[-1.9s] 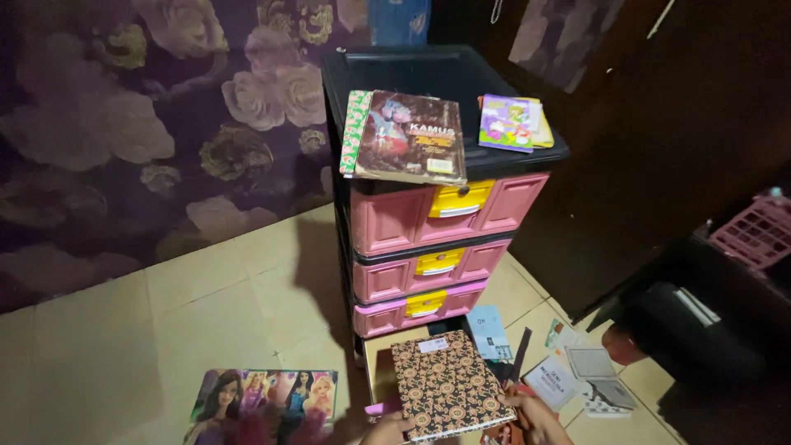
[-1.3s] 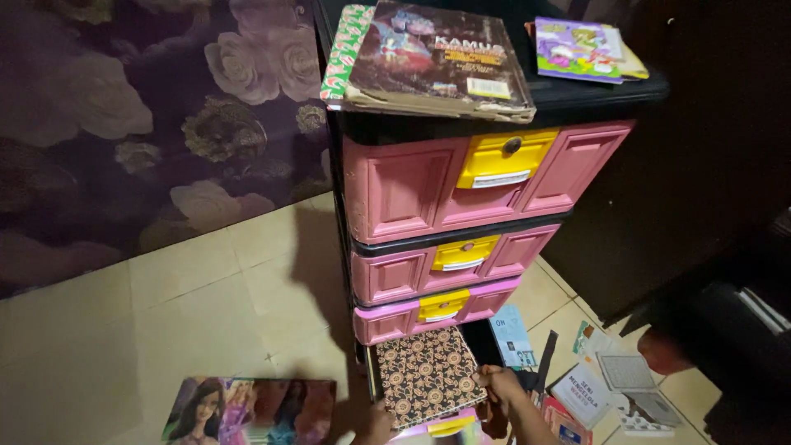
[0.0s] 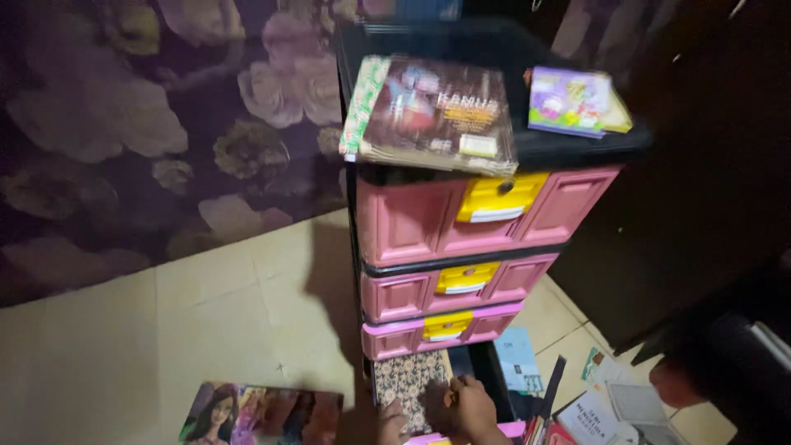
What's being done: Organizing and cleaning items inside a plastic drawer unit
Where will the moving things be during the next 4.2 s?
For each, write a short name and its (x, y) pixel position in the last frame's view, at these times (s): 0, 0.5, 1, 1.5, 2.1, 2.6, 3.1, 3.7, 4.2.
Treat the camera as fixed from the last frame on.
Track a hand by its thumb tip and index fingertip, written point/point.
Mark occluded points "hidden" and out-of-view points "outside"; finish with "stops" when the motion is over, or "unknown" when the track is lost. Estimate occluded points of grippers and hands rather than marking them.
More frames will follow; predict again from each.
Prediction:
brown and black batik notebook: (412, 388) (423, 429) (423, 429) (423, 429) (423, 429) hidden hidden hidden hidden
dark Kamus dictionary: (440, 112) (440, 112) (440, 112) (420, 142) (425, 145) (417, 157) (412, 159) (419, 135) (433, 106)
orange cloth: (450, 398) (499, 350) (511, 142) (469, 147) (324, 68) (364, 80) (402, 82) (463, 67) (438, 52)
left hand: (422, 420)/(422, 397) (429, 351)/(428, 330) (429, 236)/(438, 212) (417, 171)/(435, 180) (397, 183)/(400, 179) (401, 185)/(411, 188) (393, 177)/(405, 188) (414, 155)/(417, 71) (393, 124)/(415, 93)
right hand: (452, 400)/(450, 391) (496, 355)/(489, 329) (500, 193)/(501, 126) (483, 182)/(473, 135) (375, 72)/(355, 32) (368, 120)/(366, 74) (422, 112)/(403, 81) (441, 95)/(445, 59) (461, 74)/(465, 10)

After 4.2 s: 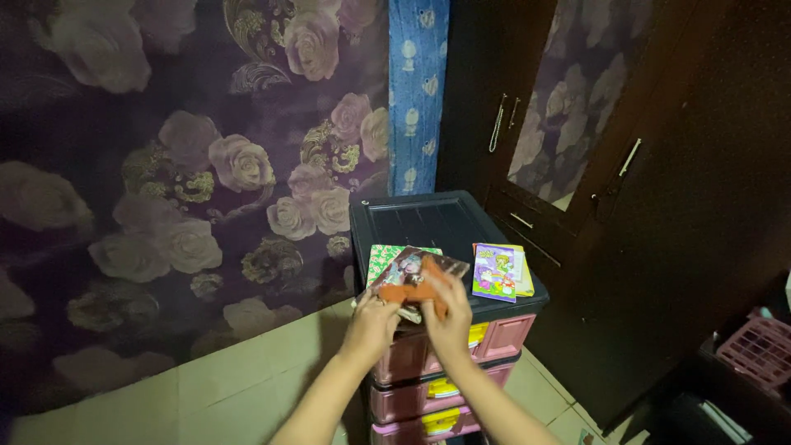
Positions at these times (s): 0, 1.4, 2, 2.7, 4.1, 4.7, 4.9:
dark Kamus dictionary: (414, 282) (416, 300) (413, 300) (412, 297) (524, 408) outside outside
orange cloth: (414, 289) (403, 292) (428, 287) (441, 291) outside outside hidden
left hand: (392, 318)/(403, 300) (380, 308)/(381, 290) (379, 306)/(380, 290) (383, 305)/(385, 290) (478, 417)/(475, 396) outside outside
right hand: (427, 298)/(426, 272) (396, 319)/(391, 298) (418, 310)/(414, 293) (438, 309)/(426, 297) outside outside outside

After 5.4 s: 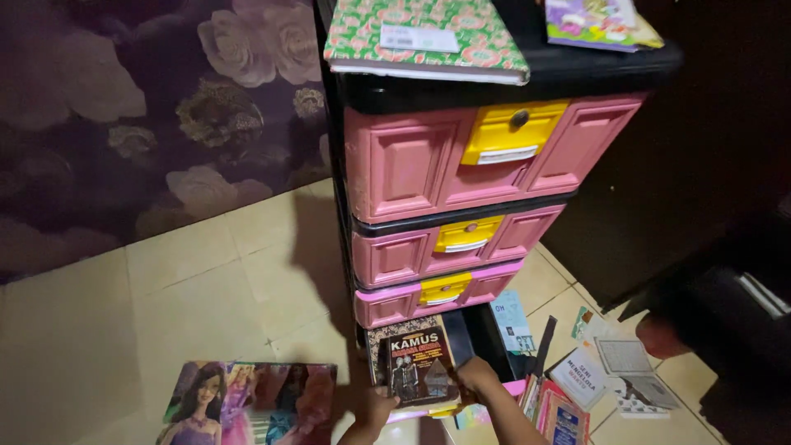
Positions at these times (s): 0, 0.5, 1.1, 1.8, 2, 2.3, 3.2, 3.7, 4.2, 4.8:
dark Kamus dictionary: (419, 367) (408, 358) (418, 367) (461, 357) stops
green floral notebook: (423, 27) (423, 27) (423, 27) (423, 27) (423, 27) (438, 60) (424, 60) (398, 49) (411, 45) outside
orange cloth: hidden hidden (459, 370) (622, 212) (655, 122) outside outside outside outside outside
left hand: (404, 393)/(401, 389) (404, 385)/(399, 382) (403, 376)/(406, 369) (495, 221)/(491, 207) (497, 146)/(487, 145) (472, 75)/(473, 107) (408, 81)/(416, 100) (372, 1)/(379, 43) outside/(389, 17) outside
right hand: (449, 379)/(463, 382) (438, 354)/(447, 359) (458, 369)/(464, 363) (620, 219)/(615, 203) (662, 121)/(658, 98) outside outside outside outside outside

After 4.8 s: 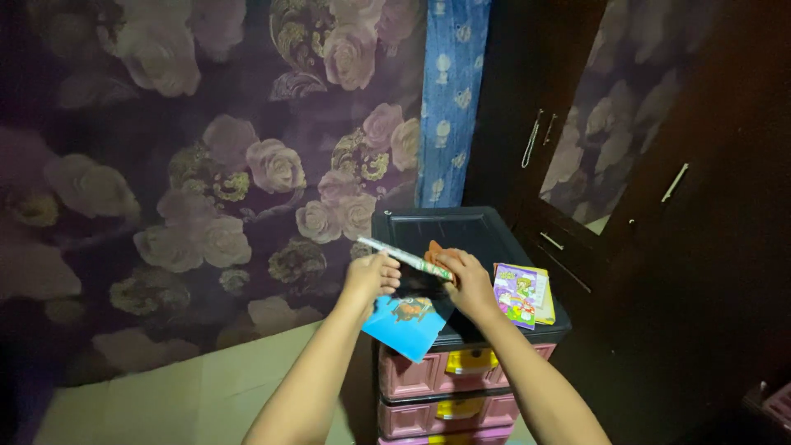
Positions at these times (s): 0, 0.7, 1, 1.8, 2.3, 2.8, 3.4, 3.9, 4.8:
green floral notebook: (407, 258) (429, 243) (437, 254) (398, 303) (408, 317) (421, 332) (446, 348) (515, 396) outside
orange cloth: (436, 255) (481, 209) (450, 221) (433, 274) (416, 311) (410, 343) (462, 370) outside outside
left hand: (384, 253)/(392, 265) (396, 272)/(402, 255) (406, 278)/(402, 275) (351, 316)/(369, 310) (343, 327)/(364, 318) (355, 338)/(375, 333) (378, 352)/(399, 344) (464, 417)/(476, 411) outside
right hand: (447, 285)/(436, 257) (468, 249)/(476, 208) (430, 269)/(433, 230) (416, 309)/(419, 272) (402, 347)/(400, 307) (398, 380)/(388, 342) (441, 420)/(430, 386) outside/(558, 444) outside

